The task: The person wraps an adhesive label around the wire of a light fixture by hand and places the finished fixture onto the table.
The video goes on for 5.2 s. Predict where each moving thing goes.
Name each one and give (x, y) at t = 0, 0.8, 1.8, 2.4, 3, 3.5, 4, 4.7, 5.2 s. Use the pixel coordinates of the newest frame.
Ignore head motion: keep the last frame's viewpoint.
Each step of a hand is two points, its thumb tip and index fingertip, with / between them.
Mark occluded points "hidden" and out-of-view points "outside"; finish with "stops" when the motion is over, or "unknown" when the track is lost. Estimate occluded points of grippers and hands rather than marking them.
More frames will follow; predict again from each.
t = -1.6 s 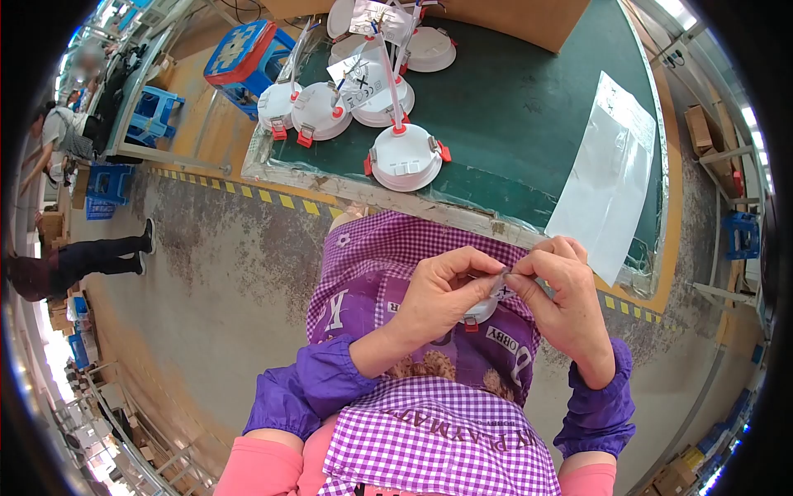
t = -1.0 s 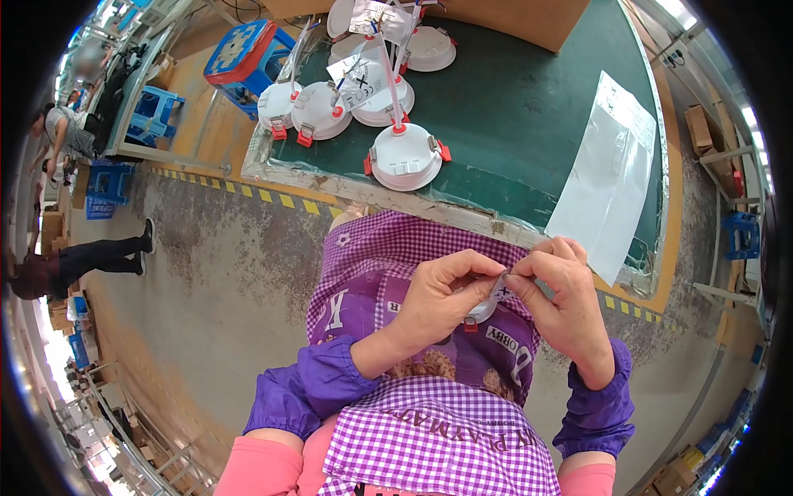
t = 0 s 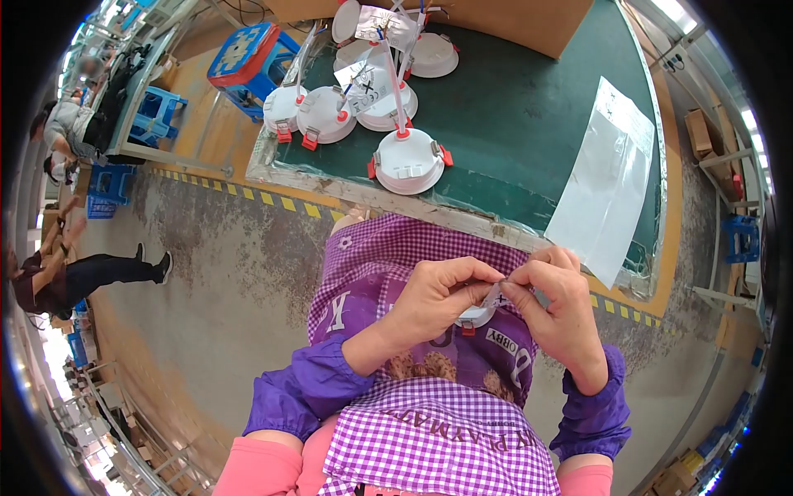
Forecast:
white round light fixture with wire: (475, 314) (470, 302) (480, 312) (470, 303) hidden hidden hidden (475, 335) (477, 351)
silver printed adhesive label: (493, 295) (493, 288) hidden (500, 307) (504, 337) (507, 333) (503, 331) (514, 330) (499, 289)
left hand: (486, 290)/(498, 278) (471, 292)/(489, 275) (495, 292)/(497, 283) (478, 317)/(500, 292) (494, 328)/(516, 320) (492, 329)/(509, 321) (494, 326)/(510, 318) (500, 323)/(511, 320) (499, 310)/(506, 316)
right hand: (512, 289)/(515, 286) (510, 290)/(517, 287) (507, 302)/(512, 295) (516, 329)/(524, 319) (510, 367)/(518, 355) (519, 353)/(527, 340) (507, 347)/(517, 339) (517, 355)/(537, 342) (533, 318)/(533, 306)

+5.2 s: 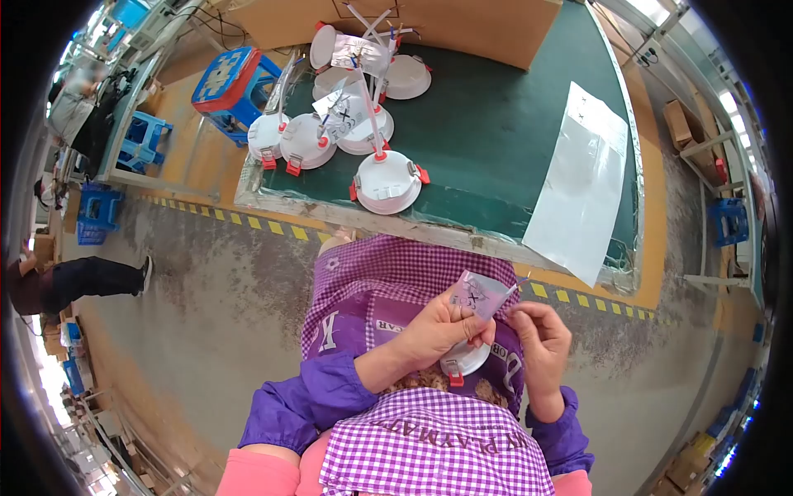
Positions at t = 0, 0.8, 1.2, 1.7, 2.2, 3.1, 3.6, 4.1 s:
white round light fixture with wire: (463, 357) (456, 360) (477, 363) (473, 359) (470, 355) (470, 355) (473, 350) (480, 343)
silver printed adhesive label: (481, 296) (480, 312) (545, 325) (546, 327) (499, 302) (478, 300) (489, 306) (492, 301)
left hand: (482, 317)/(490, 322) (424, 280)/(449, 273) (509, 366)/(508, 335) (518, 369)/(513, 353) (478, 322)/(464, 291) (462, 302)/(459, 295) (468, 311)/(464, 307) (476, 322)/(472, 316)
right hand: (516, 321)/(516, 310) (474, 340)/(465, 347) (508, 341)/(494, 351) (506, 346)/(494, 365) (485, 328)/(475, 326) (478, 327)/(469, 325) (487, 327)/(483, 316) (526, 302)/(501, 285)

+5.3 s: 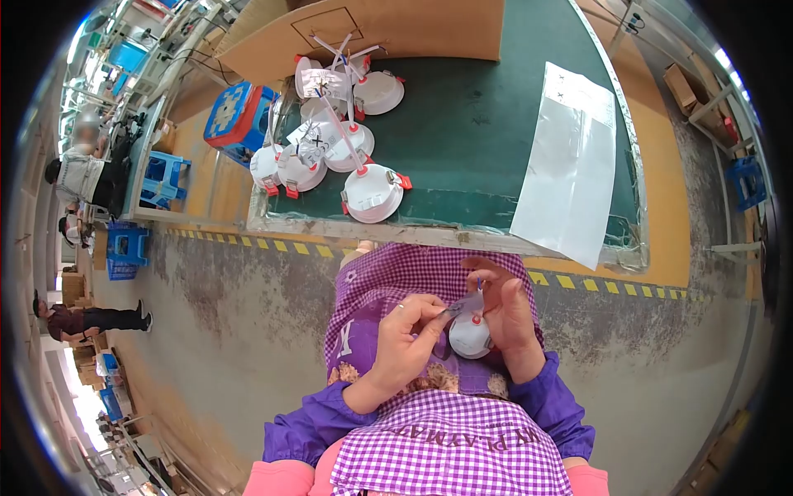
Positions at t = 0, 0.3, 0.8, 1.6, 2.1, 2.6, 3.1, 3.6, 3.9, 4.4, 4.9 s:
silver printed adhesive label: (463, 306) (472, 300) (478, 296) (482, 296) (483, 297) (484, 299) (470, 297) (490, 286) (476, 291) (479, 294) (475, 287)
left hand: (443, 320)/(443, 318) (451, 315)/(452, 313) (459, 310)/(458, 307) (461, 307)/(460, 306) (462, 308)/(460, 307) (464, 314)/(463, 311) (469, 322)/(455, 298) (450, 317)/(442, 307) (473, 306)/(459, 279) (477, 296)/(460, 262) (465, 292)/(462, 292)
right hand: (518, 280)/(475, 275) (493, 297)/(480, 276) (495, 297)/(491, 269) (497, 294)/(498, 277) (498, 300)/(499, 283) (498, 292)/(499, 284) (490, 294)/(493, 287) (500, 281)/(497, 274) (492, 289)/(493, 282) (490, 293)/(498, 288) (478, 290)/(483, 285)

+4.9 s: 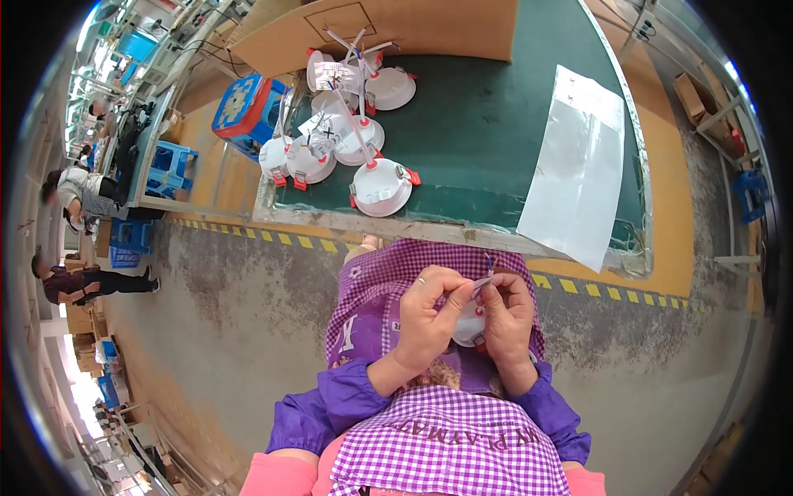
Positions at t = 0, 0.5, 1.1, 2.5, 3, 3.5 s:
white round light fixture with wire: (470, 324) (472, 322) (465, 322) (462, 366) (462, 370) (456, 347)
silver printed adhesive label: (481, 285) (500, 291) (469, 281) (449, 359) (433, 323) (436, 294)
left hand: (470, 289)/(467, 289) (439, 265)/(435, 270) (464, 274)/(462, 280) (439, 366)/(438, 357) (434, 359)/(431, 312) (399, 312)/(406, 297)
right hand: (483, 288)/(488, 283) (506, 282)/(506, 280) (484, 285)/(479, 274) (456, 366)/(459, 357) (458, 337)/(456, 338) (462, 307)/(462, 313)

